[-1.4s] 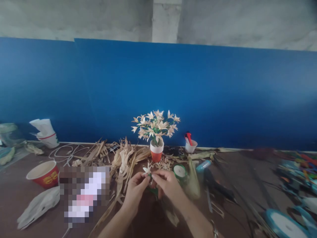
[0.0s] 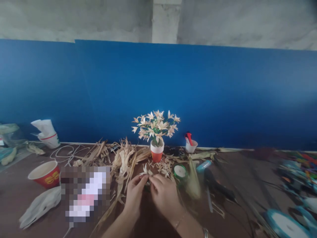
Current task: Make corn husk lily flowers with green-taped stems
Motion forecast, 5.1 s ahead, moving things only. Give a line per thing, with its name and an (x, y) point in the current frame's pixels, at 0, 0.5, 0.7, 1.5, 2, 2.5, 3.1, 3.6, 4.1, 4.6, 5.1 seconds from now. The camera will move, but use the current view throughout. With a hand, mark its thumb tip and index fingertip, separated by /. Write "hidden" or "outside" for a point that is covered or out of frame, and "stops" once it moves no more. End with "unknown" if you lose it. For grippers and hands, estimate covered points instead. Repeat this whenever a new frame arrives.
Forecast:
left hand: (149, 176)/(149, 176) (150, 176)/(151, 179) (151, 176)/(151, 180) (150, 177)/(150, 179) (153, 180)/(152, 184) (150, 175)/(150, 180) stops
right hand: (154, 182)/(147, 179) (153, 178)/(151, 180) (153, 179)/(152, 181) (154, 180)/(152, 183) (156, 182)/(154, 188) (153, 181)/(153, 183) (156, 179)/(154, 182) (153, 179)/(153, 181) (155, 182)/(158, 183) (156, 179)/(156, 181) (152, 178)/(153, 181)

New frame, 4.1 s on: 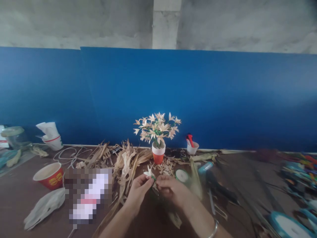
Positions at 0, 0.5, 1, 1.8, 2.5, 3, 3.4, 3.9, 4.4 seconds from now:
corn husk lily with stem: (150, 173) (148, 173) (149, 172) (173, 162) (172, 164) stops
left hand: (154, 179)/(153, 182) (153, 177)/(153, 181) (153, 177)/(152, 181) (173, 169)/(171, 173) (164, 172)/(168, 168) (173, 174)/(167, 176) (173, 175)/(167, 179) (174, 174)/(167, 179) (171, 174)/(167, 179)
right hand: (157, 184)/(159, 185) (158, 180)/(157, 182) (154, 180)/(154, 183) (171, 165)/(173, 171) (170, 169)/(173, 175) stops

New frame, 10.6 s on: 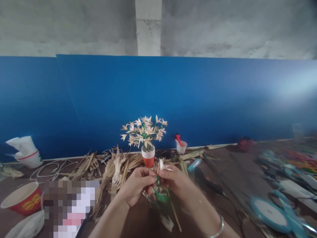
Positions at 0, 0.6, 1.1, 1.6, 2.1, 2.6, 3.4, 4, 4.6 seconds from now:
left hand: (159, 178)/(154, 180) (159, 176)/(159, 184) (159, 179)/(157, 183) (159, 179)/(155, 182) (160, 181)/(156, 183) (160, 179)/(157, 182) (161, 185)/(161, 188) (162, 185)/(160, 185) (161, 180)/(158, 185)
right hand: (158, 172)/(157, 176) (155, 170)/(162, 177) (153, 173)/(162, 178) (157, 173)/(157, 176) (160, 177)/(159, 178) (155, 174)/(162, 177) (155, 178)/(163, 180) (160, 176)/(159, 180) (156, 174)/(162, 177)

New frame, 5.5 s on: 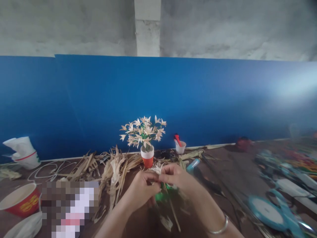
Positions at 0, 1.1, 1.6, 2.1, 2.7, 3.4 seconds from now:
corn husk lily with stem: (158, 170) (159, 171) (147, 162) (159, 169) (150, 179) (153, 180)
black hot glue gun: (204, 180) (204, 180) (204, 180) (204, 180) (200, 176) (169, 167)
left hand: (161, 185)/(163, 189) (167, 185)/(162, 193) (158, 169)/(159, 172) (155, 175)/(160, 171) (151, 181)/(152, 182) (156, 181)/(154, 185)
right hand: (157, 177)/(163, 182) (157, 181)/(163, 180) (155, 170)/(155, 171) (166, 171)/(164, 175) (205, 184)/(200, 170) (157, 177)/(161, 173)

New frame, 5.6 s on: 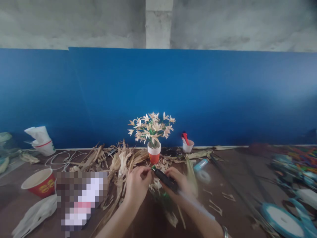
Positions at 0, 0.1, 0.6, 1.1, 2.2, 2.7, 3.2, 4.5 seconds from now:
black hot glue gun: (166, 180) (166, 180) (168, 179) (167, 180) (174, 174) (203, 181) hidden (208, 181)
right hand: (165, 182)/(167, 184) (165, 182)/(168, 185) (167, 181)/(169, 184) (168, 183)/(169, 184) (173, 176)/(173, 175) (203, 172)/(207, 176) unknown

